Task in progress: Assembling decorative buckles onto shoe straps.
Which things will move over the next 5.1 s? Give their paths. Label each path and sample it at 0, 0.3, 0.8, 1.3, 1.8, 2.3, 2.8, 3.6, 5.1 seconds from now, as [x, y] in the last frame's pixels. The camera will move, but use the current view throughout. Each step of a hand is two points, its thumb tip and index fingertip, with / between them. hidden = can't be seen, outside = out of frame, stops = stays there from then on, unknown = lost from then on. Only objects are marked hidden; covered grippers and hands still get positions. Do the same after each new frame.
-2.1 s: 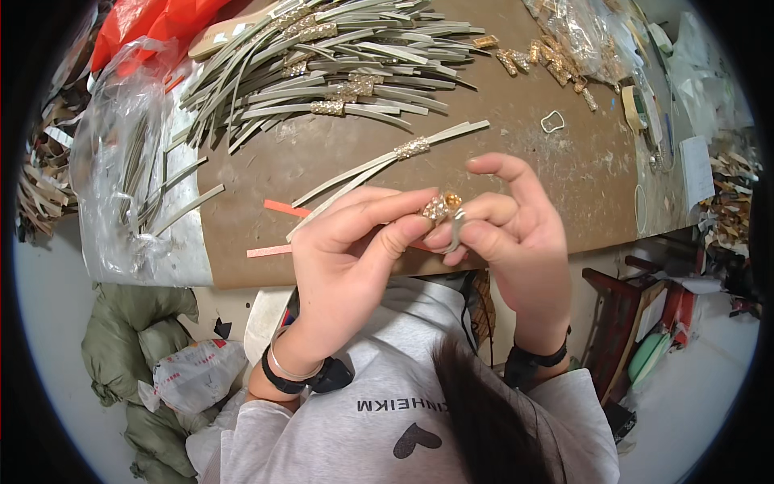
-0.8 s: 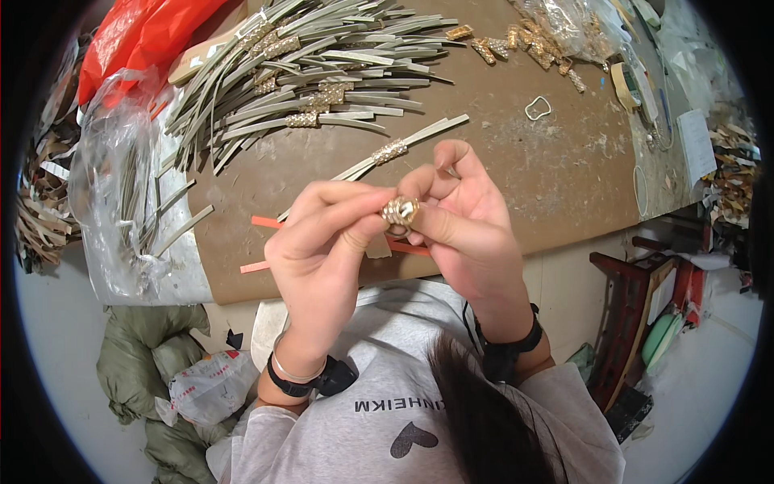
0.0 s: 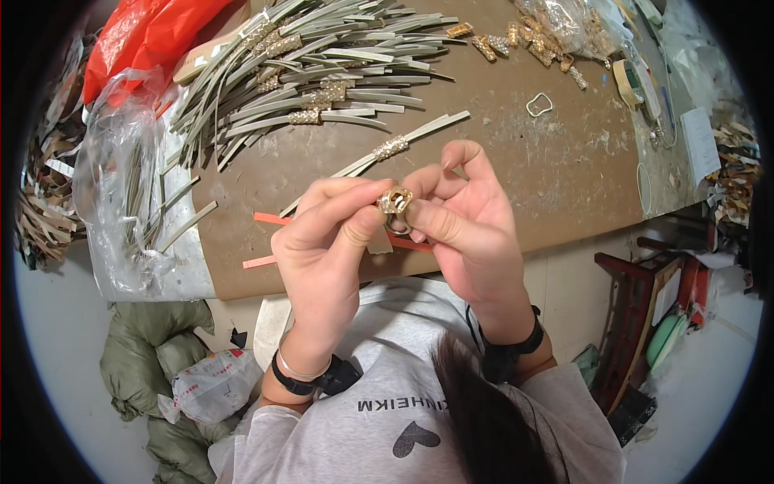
gold rhinestone buckle: [394, 201] [395, 206] [407, 216] [418, 179] [408, 164] [406, 162] [407, 160] [407, 162] [420, 209]
pair of grey straps: [398, 223] [399, 224] [423, 211] [441, 169] [424, 156] [422, 152] [420, 152] [422, 154] [450, 198]
left hand: [377, 212]/[383, 184] [377, 213]/[380, 187] [383, 226]/[386, 200] [395, 199]/[400, 179] [391, 180]/[397, 164] [389, 183]/[392, 164] [390, 180]/[392, 162] [388, 184]/[393, 163] [393, 241]/[397, 206]
right hand: [419, 207]/[444, 160] [421, 207]/[441, 158] [416, 231]/[412, 182] [510, 172]/[511, 136] [479, 179]/[467, 161] [465, 194]/[446, 160] [463, 186]/[445, 153] [467, 154]/[465, 144] [448, 206]/[426, 181]

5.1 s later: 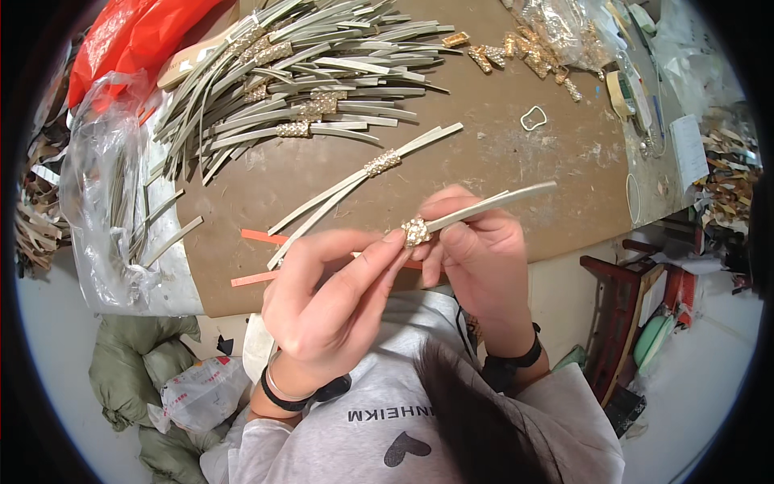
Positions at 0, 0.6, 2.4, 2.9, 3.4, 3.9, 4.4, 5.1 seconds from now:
gold rhinestone buckle: [415, 231] [421, 243] [403, 176] hidden hidden hidden hidden hidden
pair of grey straps: [445, 220] [450, 227] [375, 185] hidden hidden hidden hidden hidden
pair of grey straps: hidden hidden hidden hidden [88, 192] [341, 217] [404, 217] [406, 375]
left hand: [387, 263]/[393, 231] [389, 269]/[398, 244] [339, 190]/[329, 183] [113, 184]/[110, 181] [88, 204]/[92, 206] [328, 240]/[312, 240] [401, 237]/[382, 238] [378, 377]/[386, 378]
right hand: [444, 228]/[421, 202] [462, 228]/[429, 210] [421, 226]/[403, 178] [489, 196]/[474, 178] [438, 205]/[420, 190] [374, 204]/[344, 183] [421, 233]/[407, 200] [528, 81]/[522, 70]

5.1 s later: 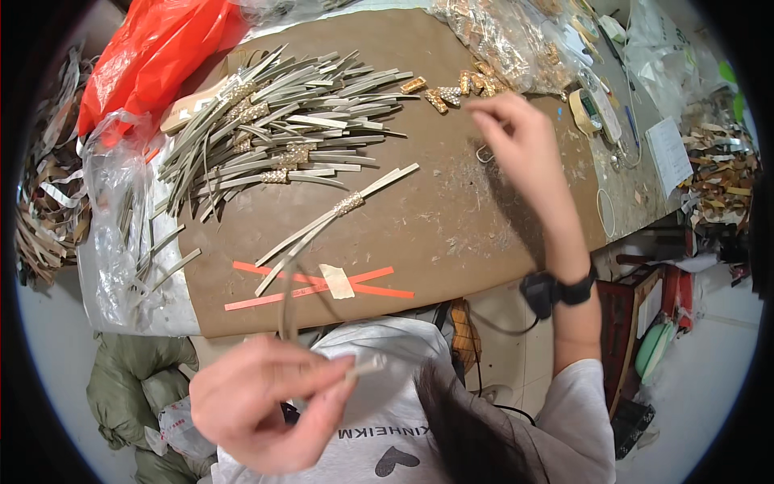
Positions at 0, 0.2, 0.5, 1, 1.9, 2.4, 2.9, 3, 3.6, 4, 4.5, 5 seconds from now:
pair of grey straps: [351, 369] [377, 358] [378, 279] [368, 265] [373, 285] [363, 276] [359, 248] [361, 252] [385, 273] [365, 279] [367, 279] [378, 251]
gold rhinestone buckle: [449, 96] [456, 97] [448, 153] [403, 248] [390, 273] [377, 262] [359, 232] [362, 235] [361, 242] [358, 258] [355, 270] [364, 260]
left hand: [329, 370]/[334, 369] [356, 360]/[363, 342] [364, 290]/[367, 281] [358, 284]/[358, 268] [360, 300]/[363, 288] [358, 276]/[363, 266] [344, 259]/[341, 237] [344, 259]/[341, 235] [352, 263]/[358, 241] [341, 270]/[343, 249] [338, 276]/[338, 259] [343, 269]/[342, 250]
right hand: [479, 118]/[475, 107] [461, 100]/[455, 85] [459, 154]/[446, 125] [427, 246]/[401, 222] [405, 271]/[395, 244] [394, 260]/[383, 236] [375, 253]/[373, 239] [374, 255]/[373, 244] [415, 266]/[426, 251] [374, 272]/[389, 204] [368, 271]/[395, 209] [387, 258]/[417, 185]

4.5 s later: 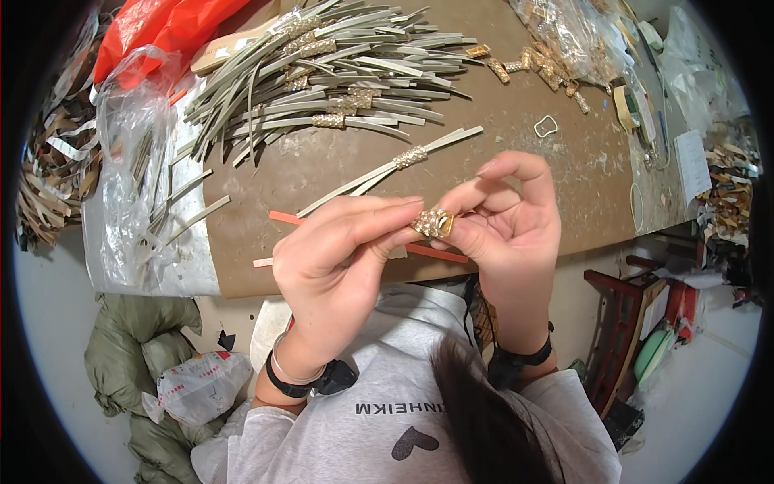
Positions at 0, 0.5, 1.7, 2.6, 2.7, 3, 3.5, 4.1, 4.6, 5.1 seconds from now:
pair of grey straps: [443, 235] [459, 206] [446, 160] [438, 164] [437, 165] [439, 164] [441, 163] [441, 169] [453, 177] hidden
gold rhinestone buckle: [433, 224] [442, 214] [434, 167] [424, 171] [423, 172] [424, 173] [425, 173] [425, 176] [434, 188] hidden
left hand: [407, 230]/[413, 211] [412, 223]/[418, 201] [413, 186]/[421, 168] [407, 191]/[410, 172] [405, 192]/[409, 173] [405, 194]/[411, 175] [407, 193]/[414, 177] [408, 195]/[412, 179] [406, 212]/[414, 187] [232, 66]/[230, 59]
right hand: [444, 226]/[479, 163] [469, 213]/[505, 141] [478, 207]/[464, 176] [472, 197]/[467, 186] [472, 202]/[466, 185] [480, 188]/[480, 170] [472, 164]/[476, 155] [488, 156]/[489, 152] [516, 146]/[518, 129] [538, 156]/[531, 141]

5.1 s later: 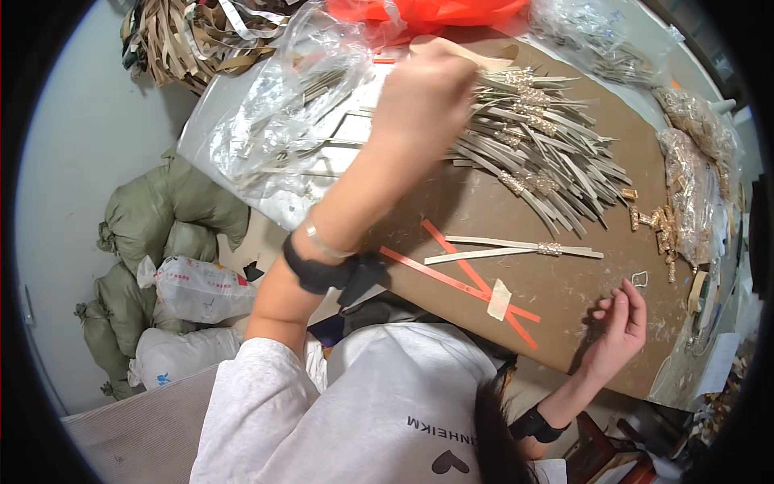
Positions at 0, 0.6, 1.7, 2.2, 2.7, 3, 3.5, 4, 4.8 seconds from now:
pair of grey straps: hidden [290, 102] [539, 303] [557, 313] [565, 308] [548, 312] [564, 319] [558, 311] [506, 310]
gold rhinestone buckle: [634, 218] [634, 218] [634, 218] [634, 218] [634, 218] [634, 218] [631, 221] [585, 310] [569, 317]
left hand: [463, 82]/[463, 74] [299, 138]/[296, 131] [521, 315]/[524, 305] [544, 321]/[545, 310] [551, 315]/[556, 300] [544, 321]/[540, 311] [553, 324]/[557, 314] [547, 314]/[554, 302] [520, 320]/[523, 310]
right hand: [622, 294]/[624, 281] [584, 296]/[582, 282] [551, 307]/[552, 302] [575, 317]/[587, 299] [580, 320]/[583, 300] [609, 268]/[608, 256] [631, 227]/[638, 211] [598, 315]/[596, 292] [572, 319]/[581, 303]

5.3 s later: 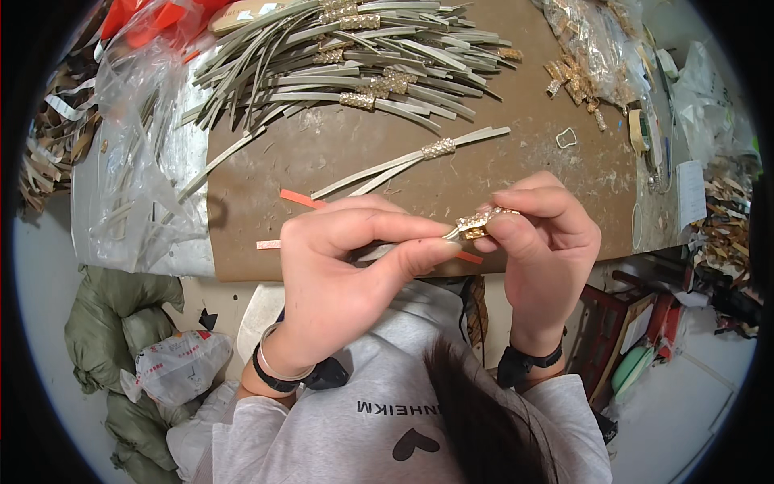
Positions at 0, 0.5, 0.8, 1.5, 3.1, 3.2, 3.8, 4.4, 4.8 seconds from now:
pair of grey straps: [389, 249] [462, 216] [463, 204] [485, 218] [456, 225] [458, 224] [473, 222] [485, 171] [468, 155]
gold rhinestone buckle: [484, 223] [481, 201] [480, 183] [472, 213] [460, 222] [462, 221] [468, 226] [477, 172] [464, 154]
left hand: [439, 246]/[437, 231] [444, 221]/[445, 205] [436, 213]/[436, 196] [447, 235]/[456, 210] [429, 231]/[436, 205] [429, 232]/[436, 205] [418, 223]/[441, 210] [441, 192]/[452, 176] [433, 179]/[441, 160]
right hand: [489, 223]/[497, 198] [484, 213]/[492, 182] [484, 215]/[495, 190] [506, 218]/[520, 211] [471, 225]/[500, 192] [470, 224]/[500, 193] [469, 235]/[482, 186] [550, 183]/[552, 162] [513, 202]/[508, 181]

